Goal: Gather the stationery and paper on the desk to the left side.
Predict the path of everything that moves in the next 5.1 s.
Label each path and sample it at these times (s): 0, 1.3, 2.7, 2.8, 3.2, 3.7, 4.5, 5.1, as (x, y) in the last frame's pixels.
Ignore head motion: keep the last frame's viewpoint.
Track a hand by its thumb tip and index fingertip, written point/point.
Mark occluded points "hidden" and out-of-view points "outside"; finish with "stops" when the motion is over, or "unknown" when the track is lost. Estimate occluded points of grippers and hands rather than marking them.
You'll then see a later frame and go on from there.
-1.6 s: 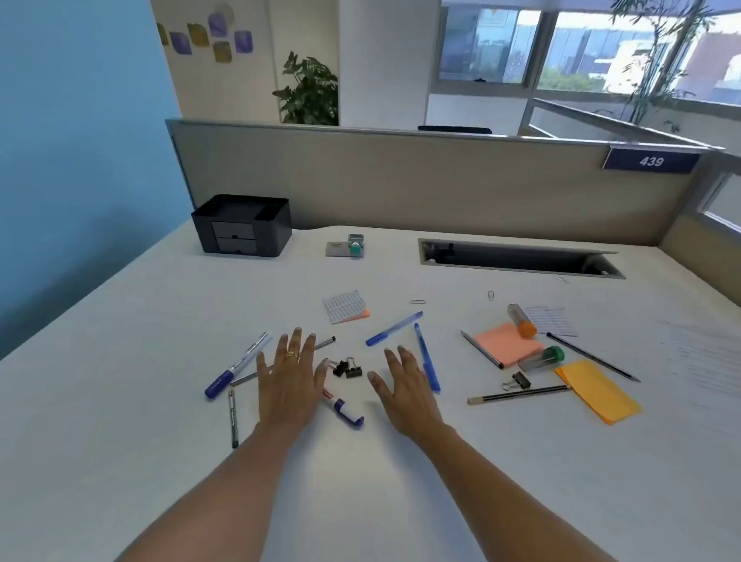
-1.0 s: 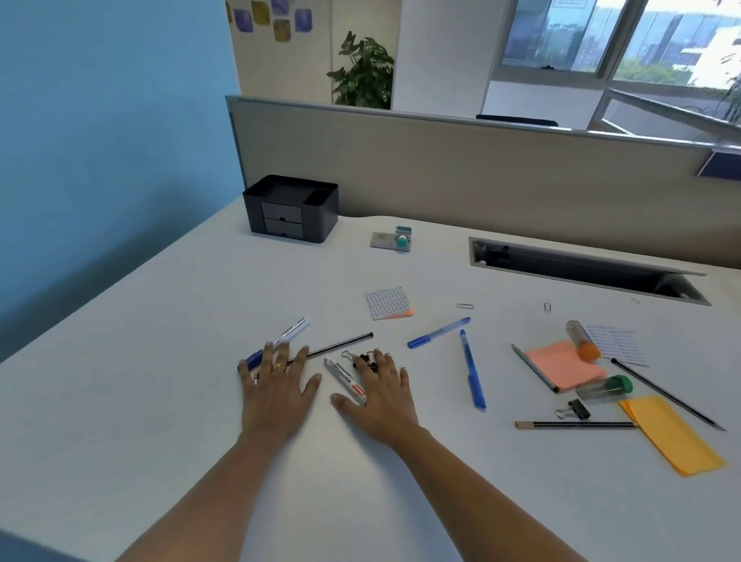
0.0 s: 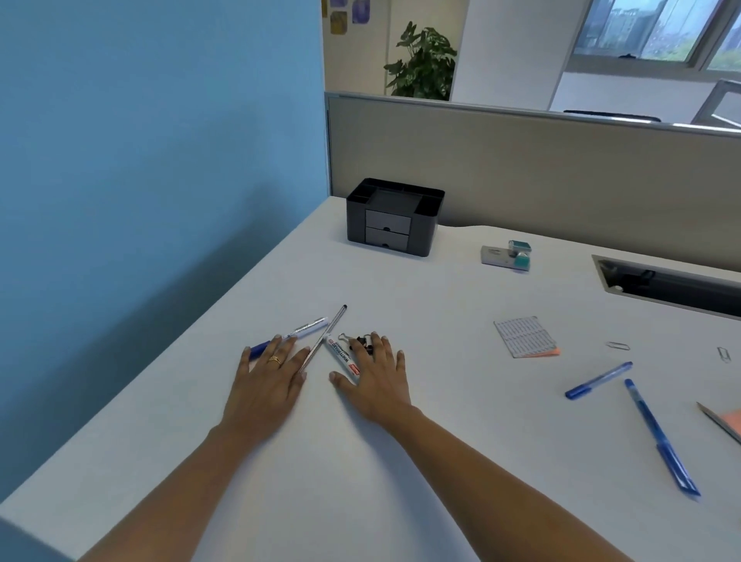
slim white marker with blue cap: (289, 336) (263, 330) stops
gray pencil with black end: (317, 345) (282, 327) stops
thick whiteboard marker: (344, 359) (312, 358) (312, 358) (312, 358) (312, 358) (312, 358) (319, 381) (320, 382)
black binder clip: (353, 343) (310, 335) stops
black binder clip: (367, 344) (318, 341) stops
orange notepad with written white top sheet: (527, 337) (527, 337) (514, 329) (505, 329) (401, 331) (380, 330) (332, 325) (324, 324)
blue ballpoint pen: (599, 380) (599, 380) (539, 366) (532, 372) (445, 370) (406, 371) (349, 375) (351, 355)
blue ballpoint pen: (662, 438) (662, 438) hidden hidden hidden (416, 374) (362, 359) (359, 359)
metal paper clip: (617, 345) (617, 345) (564, 327) (548, 327) (463, 321) (445, 320) (414, 319) (385, 318)
left hand: (300, 364)/(297, 366) (304, 364)/(294, 350) (533, 365)/(505, 336) (516, 355)/(484, 356) (389, 343)/(363, 353) (393, 357)/(384, 326) (331, 349)/(317, 353) (321, 348)/(309, 354)
right hand: (332, 370)/(352, 335) (326, 355)/(340, 328) (532, 341)/(552, 321) (518, 342)/(536, 321) (433, 337)/(451, 317) (401, 314)/(412, 309) (337, 331)/(359, 319) (368, 329)/(387, 313)

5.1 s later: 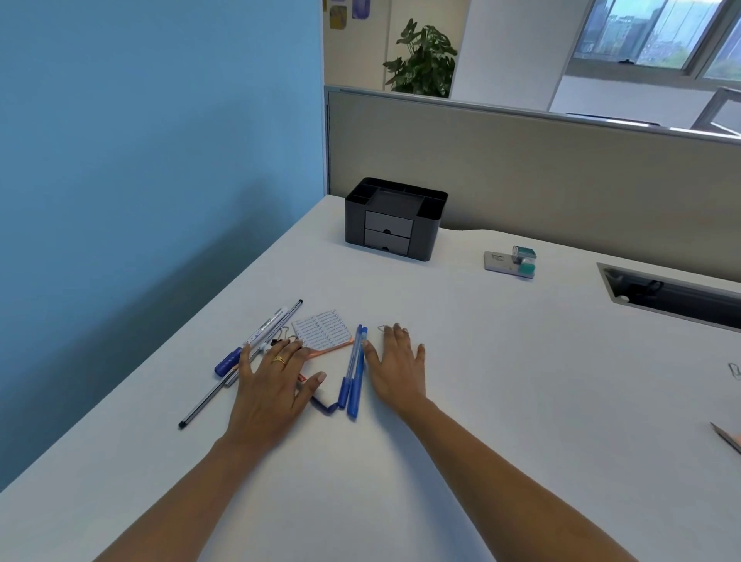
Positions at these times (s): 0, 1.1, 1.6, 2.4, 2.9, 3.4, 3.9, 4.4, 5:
thick whiteboard marker: (315, 396) (276, 374) stops
blue ballpoint pen: (350, 369) (348, 356) (329, 358) stops
blue ballpoint pen: (358, 373) (354, 367) (334, 362) stops
metal paper clip: (386, 328) (366, 327) stops
short gray pencil: (727, 438) (727, 438) (727, 438) (727, 438) (706, 455) (632, 426) (596, 416) (466, 385) (403, 369)
salmon pink sticky note pad: outside outside outside outside outside outside (707, 403) (558, 388) (463, 380)
glue stick with green cap: outside outside outside outside outside (681, 417) (644, 410) (508, 400) (415, 404)
black binder clip: outside outside outside outside outside hidden hidden hidden (369, 442)
black and gold pencil: outside outside outside outside (734, 534) (642, 527) (586, 505) (436, 456) (357, 474)
yellow sticky note pad: outside outside outside outside outside (674, 465) (642, 464) (512, 456) (416, 461)
left hand: (317, 362)/(304, 365) (379, 403)/(366, 384) (549, 491)/(519, 444) outside outside/(715, 536) (738, 552)/(684, 473) (669, 503)/(626, 485) (496, 462)/(476, 458) (360, 467)/(352, 452)
right hand: (368, 340)/(387, 322) (383, 403)/(394, 367) (541, 486)/(527, 445) outside outside (703, 463)/(691, 428) (677, 440)/(675, 405) (535, 432)/(537, 394) (432, 446)/(437, 399)

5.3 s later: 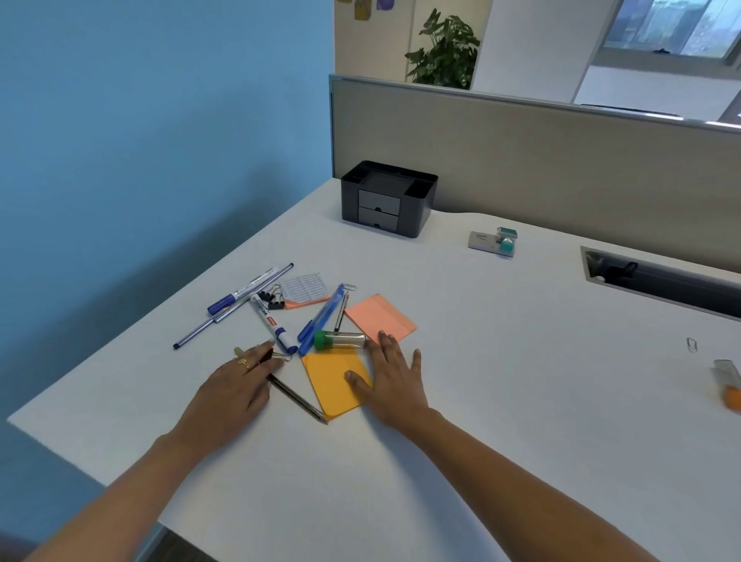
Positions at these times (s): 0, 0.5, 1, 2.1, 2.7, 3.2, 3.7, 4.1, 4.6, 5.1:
metal paper clip: (692, 344) (692, 344) (692, 344) (692, 344) (692, 344) (692, 344) (655, 325) (663, 322) stops
metal paper clip: outside outside outside outside outside outside outside outside (722, 333) (626, 318)
short gray pencil: (342, 312) (325, 306) (325, 306) (325, 306) hidden hidden hidden hidden hidden hidden
salmon pink sticky note pad: (381, 319) (362, 314) (344, 313) stops
glue stick with orange cap: (729, 385) (729, 385) (729, 385) (729, 385) (729, 385) (716, 383) (643, 363) (586, 348) (560, 348) (549, 331)
glue stick with green cap: (339, 341) (313, 336) (304, 331) (277, 331) stops
black binder clip: (278, 356) (235, 346) stops
black and gold pencil: (281, 386) (265, 384) (275, 394) (261, 387) stops
yellow sticky note pad: (337, 381) (309, 372) (296, 363) (290, 364) stops
small white handwritten note: outside outside outside outside outside outside (689, 358) (643, 341) (623, 343) (591, 346)
long black pencil: outside outside outside outside outside outside (722, 397) (705, 381) (680, 375) (602, 374)
left hand: (266, 383)/(277, 370) (224, 358)/(233, 356) (280, 352)/(278, 340) (429, 395)/(419, 383) (611, 435)/(601, 418) (725, 389)/(692, 361) (690, 348)/(668, 328) (709, 371)/(640, 335) (664, 369)/(613, 354) (633, 365)/(582, 350)
right hand: (349, 368)/(367, 334) (314, 352)/(340, 317) (293, 358)/(319, 319) (429, 394)/(438, 360) (738, 427)/outside outside (649, 370)/(646, 338) outside (718, 335)/(740, 326) (604, 337)/(611, 318)

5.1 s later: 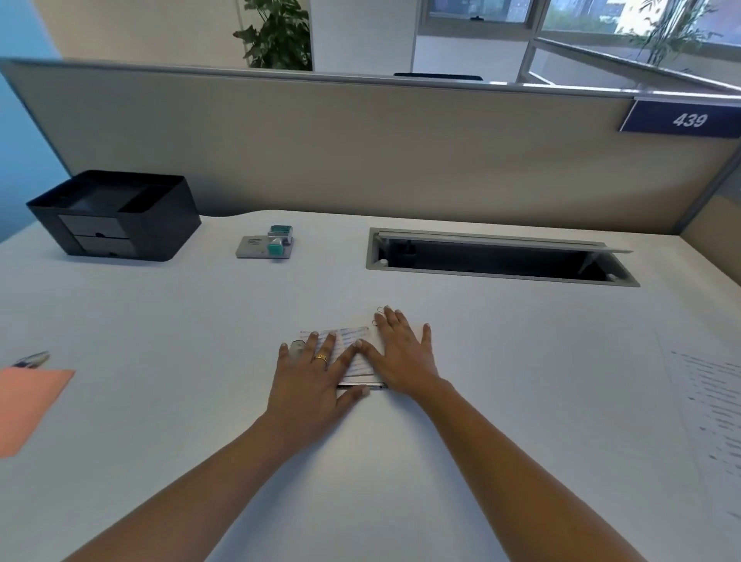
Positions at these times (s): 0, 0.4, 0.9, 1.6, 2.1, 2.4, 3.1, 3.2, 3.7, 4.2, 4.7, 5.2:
metal paper clip: (380, 311) (301, 357) (136, 404) (91, 354) (78, 326) (55, 329) (64, 329) stops
salmon pink sticky note pad: (28, 406) (28, 406) (28, 406) (28, 406) outside outside outside outside outside stops
glue stick with orange cap: (296, 350) (190, 389) hidden hidden hidden hidden hidden hidden hidden outside stops
small white handwritten note: (347, 353) (241, 388) (75, 447) outside (15, 433) (16, 431) outside outside outside outside outside outside
long black pencil: (357, 386) (258, 417) (85, 488) (52, 447) (34, 403) (20, 404) outside outside outside (10, 406) stops
left hand: (370, 373)/(348, 357) (263, 411)/(244, 408) (76, 472)/(81, 464) outside outside outside outside outside outside outside (19, 480)/(45, 432) outside
right hand: (360, 338)/(378, 310) (275, 396)/(300, 355) (90, 472)/(154, 393) (60, 399)/(88, 358) (41, 356)/(75, 327) (33, 334)/(55, 317) outside/(40, 336) outside/(33, 334) outside/(36, 357) outside/(30, 378) (29, 489)/(63, 435) (73, 534)/(97, 468)

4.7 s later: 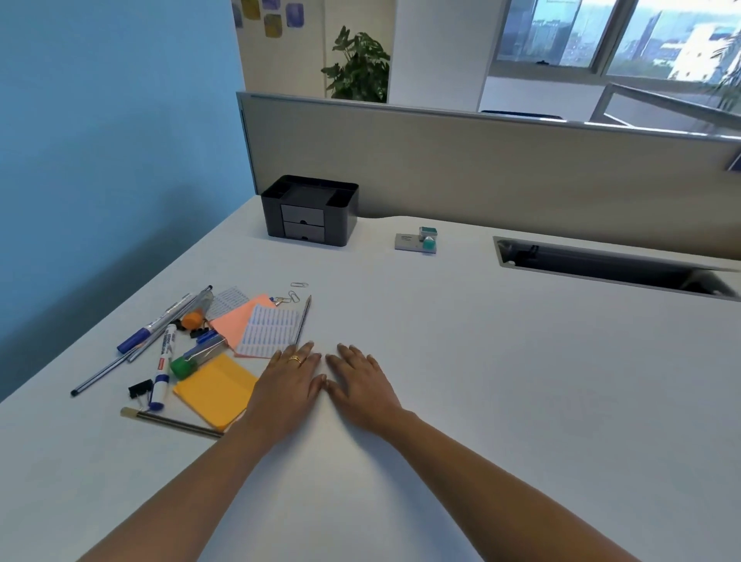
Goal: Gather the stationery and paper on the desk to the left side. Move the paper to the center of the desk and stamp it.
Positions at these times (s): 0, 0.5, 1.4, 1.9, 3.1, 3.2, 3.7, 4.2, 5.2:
large white sheet of paper with text: hidden hidden hidden outside outside outside outside (705, 369) (500, 372)
left hand: (327, 368)/(319, 345) (296, 364)/(286, 341) (383, 386)/(373, 361) (584, 416)/(561, 390) outside outside outside (663, 395)/(657, 375) (479, 410)/(464, 375)
right hand: (326, 377)/(329, 349) (366, 406)/(362, 372) (411, 415)/(408, 379) (636, 430)/(633, 402) outside outside outside outside (592, 430)/(609, 407)

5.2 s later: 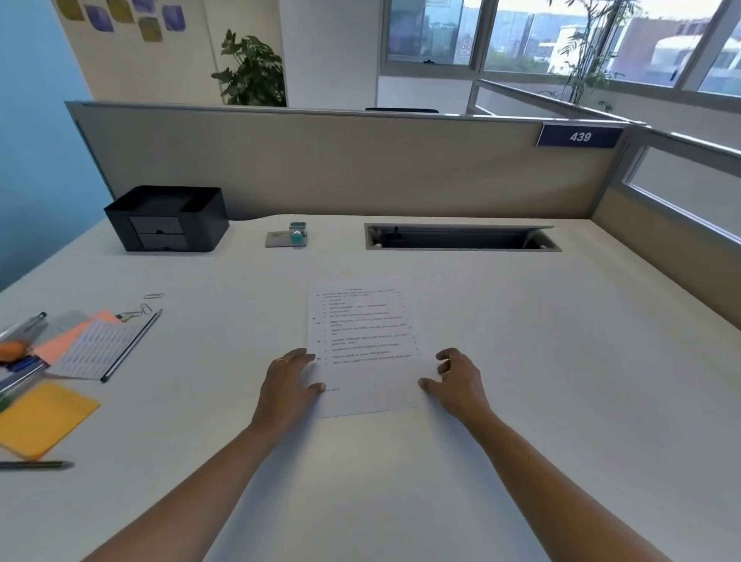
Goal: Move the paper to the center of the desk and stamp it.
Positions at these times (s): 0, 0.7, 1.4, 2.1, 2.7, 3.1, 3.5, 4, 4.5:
large white sheet of paper with text: (365, 345) (368, 346) (395, 339) stops
stamp with teal handle: (298, 234) (298, 234) (298, 234) (298, 234) (298, 234) (298, 234) (313, 224) stops
left hand: (323, 381)/(312, 353) (320, 379)/(318, 356) (313, 380)/(316, 356) (257, 320)/(262, 311) (265, 248)/(262, 246) (282, 246)/(274, 225) (277, 247)/(275, 227) (274, 228)/(273, 220) (273, 216)/(264, 215)
right hand: (420, 377)/(437, 355) (411, 379)/(411, 360) (412, 383)/(416, 365) (326, 317)/(331, 307) (284, 245)/(302, 231) (292, 235)/(305, 233) (311, 225)/(317, 236) stops

